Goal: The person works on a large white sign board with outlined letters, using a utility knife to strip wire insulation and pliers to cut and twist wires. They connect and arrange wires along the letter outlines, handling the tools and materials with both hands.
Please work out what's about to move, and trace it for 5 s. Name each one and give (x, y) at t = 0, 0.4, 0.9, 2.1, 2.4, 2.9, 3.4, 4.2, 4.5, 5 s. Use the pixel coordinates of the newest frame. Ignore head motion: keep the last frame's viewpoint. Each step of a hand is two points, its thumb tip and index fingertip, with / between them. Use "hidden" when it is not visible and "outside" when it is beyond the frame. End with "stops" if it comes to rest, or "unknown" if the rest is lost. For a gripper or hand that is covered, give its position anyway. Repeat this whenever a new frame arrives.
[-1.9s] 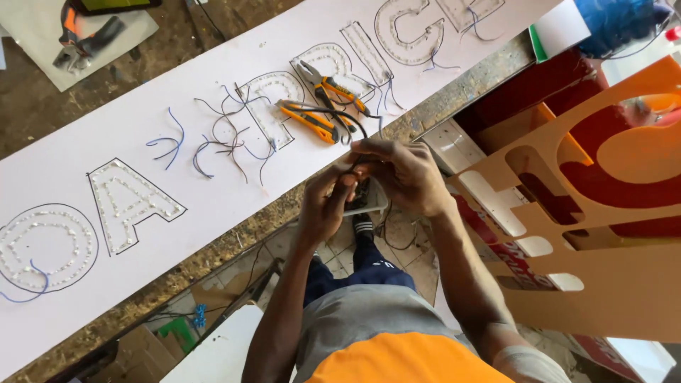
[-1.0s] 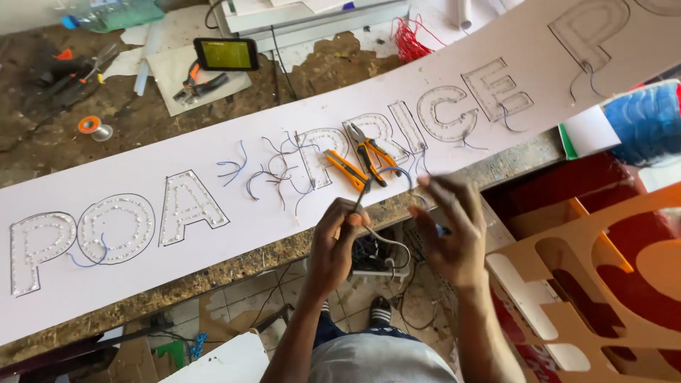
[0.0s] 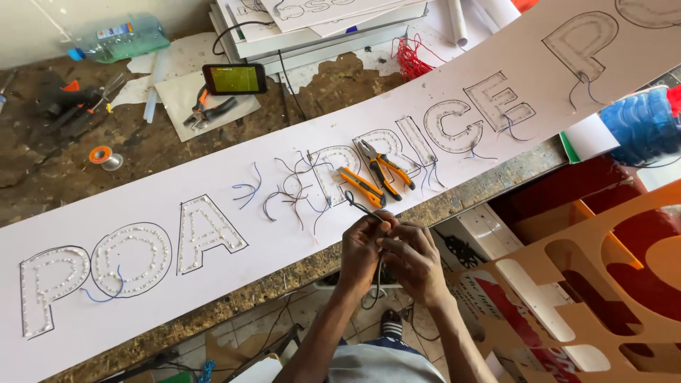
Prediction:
black cable sheath: (378, 239) (426, 222) (464, 256) (471, 182) (437, 221) (431, 216) (427, 200) (425, 252) (387, 260) (339, 270)
blue and brown wire pair: hidden hidden hidden hidden (440, 220) (418, 209) (435, 217) (465, 231) (401, 213) hidden
left hand: (388, 221)/(393, 217) (351, 214)/(361, 207) (372, 196)/(382, 200) (390, 181)/(403, 192) (420, 202)/(424, 219) (235, 112)/(249, 121) (464, 80)/(476, 92) (382, 276)/(394, 258) (325, 245)/(329, 235) (330, 253)/(335, 248)
right hand: (383, 253)/(380, 242) (427, 221)/(407, 207) (463, 203)/(451, 195) (450, 167)/(445, 163) (485, 151)/(483, 146) (602, 178)/(596, 176) (402, 236)/(390, 209) (441, 236)/(425, 238) (421, 229)/(402, 234) (432, 254)/(415, 227)

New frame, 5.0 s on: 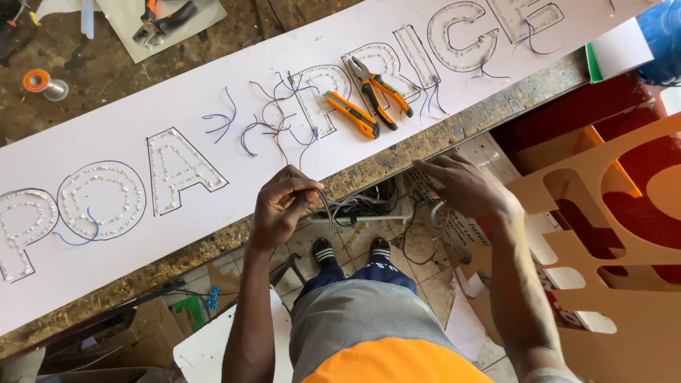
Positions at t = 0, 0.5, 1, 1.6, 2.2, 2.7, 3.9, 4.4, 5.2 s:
black cable sheath: (327, 210) (340, 197) (329, 185) (297, 181) (290, 190) (304, 195) (293, 206) (291, 203) (312, 186)
left hand: (317, 192)/(322, 186) (337, 190)/(340, 180) (318, 187)/(323, 180) (291, 179)/(294, 175) (283, 185)/(289, 180) (288, 177)/(290, 175) (281, 194)/(286, 188) (267, 193)/(270, 186) (268, 176)/(284, 168)
right hand: (429, 190)/(411, 160) (346, 192)/(345, 184) (339, 184)/(337, 183) (302, 175)/(297, 173) (302, 181)/(297, 192) (301, 185)/(300, 191) (291, 192)/(291, 195) (294, 213)/(306, 214) (322, 164)/(325, 162)

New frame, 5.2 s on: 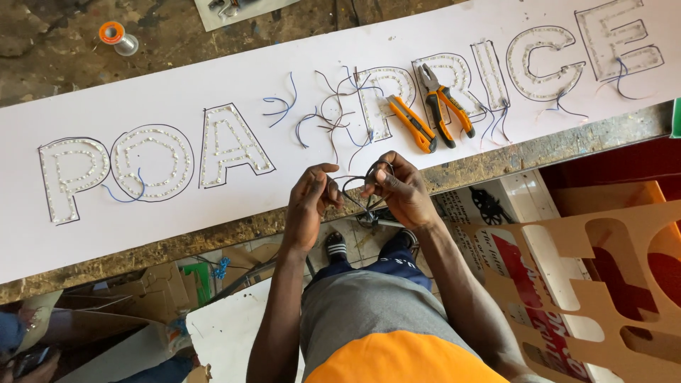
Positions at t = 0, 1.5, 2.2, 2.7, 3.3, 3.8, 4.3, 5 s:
black cable sheath: (362, 191) (371, 184) (368, 188) (368, 188) (364, 196) (364, 203) (364, 205) (374, 206)
left hand: (321, 174)/(337, 167) (354, 188)/(359, 191) (351, 186)/(362, 190) (350, 188)/(357, 182) (363, 188)/(364, 179) (355, 186)/(358, 182) (364, 194)/(365, 202) (362, 193)/(362, 206)
right hand: (377, 172)/(380, 170) (354, 188)/(357, 185) (364, 190)/(362, 188) (359, 188)/(358, 187) (368, 187)/(365, 186) (372, 191)/(367, 190) (372, 204)/(370, 202) (366, 201)/(362, 201)

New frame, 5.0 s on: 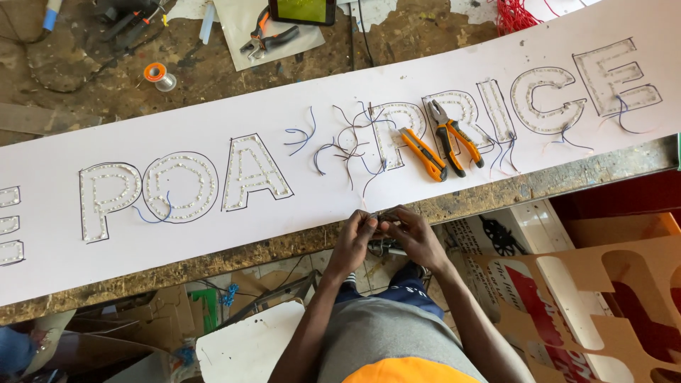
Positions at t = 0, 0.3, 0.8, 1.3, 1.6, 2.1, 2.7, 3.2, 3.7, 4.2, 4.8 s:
black cable sheath: (385, 230) (392, 226) (406, 214) (389, 213) (398, 214) (424, 202) (452, 205) (446, 211) (456, 208) (500, 214) (628, 217)
blue and brown wire pair: hidden hidden (390, 210) (354, 201) (354, 203) (357, 195) (343, 200) (337, 202) (325, 202) (332, 193) (294, 216)
left hand: (374, 217)/(373, 230) (370, 214)/(375, 224) (392, 219)/(383, 220) (342, 186)/(333, 183) (336, 181)/(322, 179) (318, 168)/(321, 173) (266, 168)/(283, 180) (295, 184)/(292, 183) (263, 168)/(255, 180) (230, 144)/(256, 157) (263, 158)/(263, 179)
right hand: (377, 224)/(374, 225) (413, 216)/(409, 223) (418, 214)/(419, 211) (408, 206)/(419, 200) (443, 207)/(452, 194) (498, 178)/(473, 179) (575, 181)/(553, 177) (565, 181)/(528, 195) (544, 175)/(550, 192) (624, 186)/(593, 205) (479, 228)/(479, 203)

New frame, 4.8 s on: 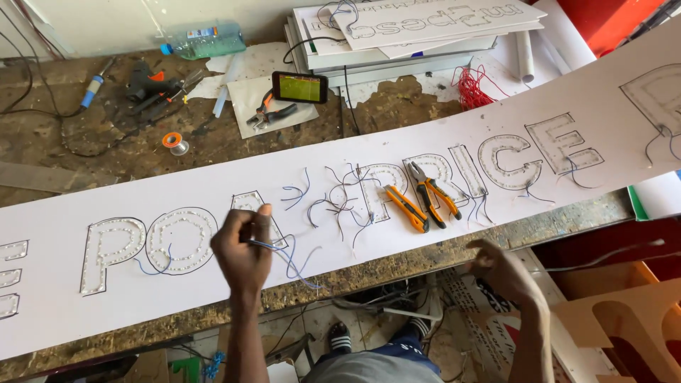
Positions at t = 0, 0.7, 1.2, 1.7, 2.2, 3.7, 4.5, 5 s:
blue and brown wire pair: (292, 261) (397, 256) (352, 249) (363, 277) (360, 266) (367, 292) (359, 293) (360, 294)
left hand: (266, 207)/(265, 227) (368, 269)/(376, 263) (258, 262)/(278, 251) (360, 266)/(375, 261) (336, 266)/(350, 264) (357, 275)/(367, 270) (359, 276)/(365, 276) (360, 281)/(369, 280)
right hand: (466, 276)/(464, 251) (429, 250)/(417, 264) (453, 237)/(441, 247) (354, 289)/(340, 270) (380, 273)/(366, 277) (369, 281)/(353, 273) (365, 284)/(356, 288) (363, 291)/(357, 297)

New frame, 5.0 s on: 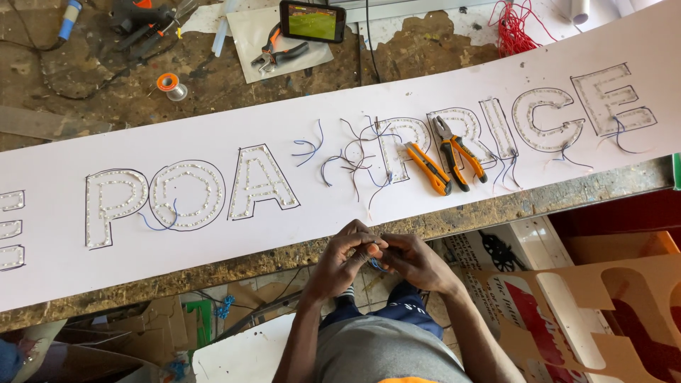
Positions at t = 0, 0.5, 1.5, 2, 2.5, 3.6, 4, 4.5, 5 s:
blue and brown wire pair: (376, 259) (377, 259) (376, 260) (379, 257) (384, 252) (387, 263) (387, 259) (387, 256) (385, 239)
right hand: (378, 255)/(372, 260) (382, 254)/(373, 258) (381, 258)/(374, 264) (381, 253)/(372, 259) (381, 244)/(379, 255) (384, 255)/(381, 255) (384, 254)/(383, 253) (385, 248)/(384, 246) (388, 239)/(383, 237)

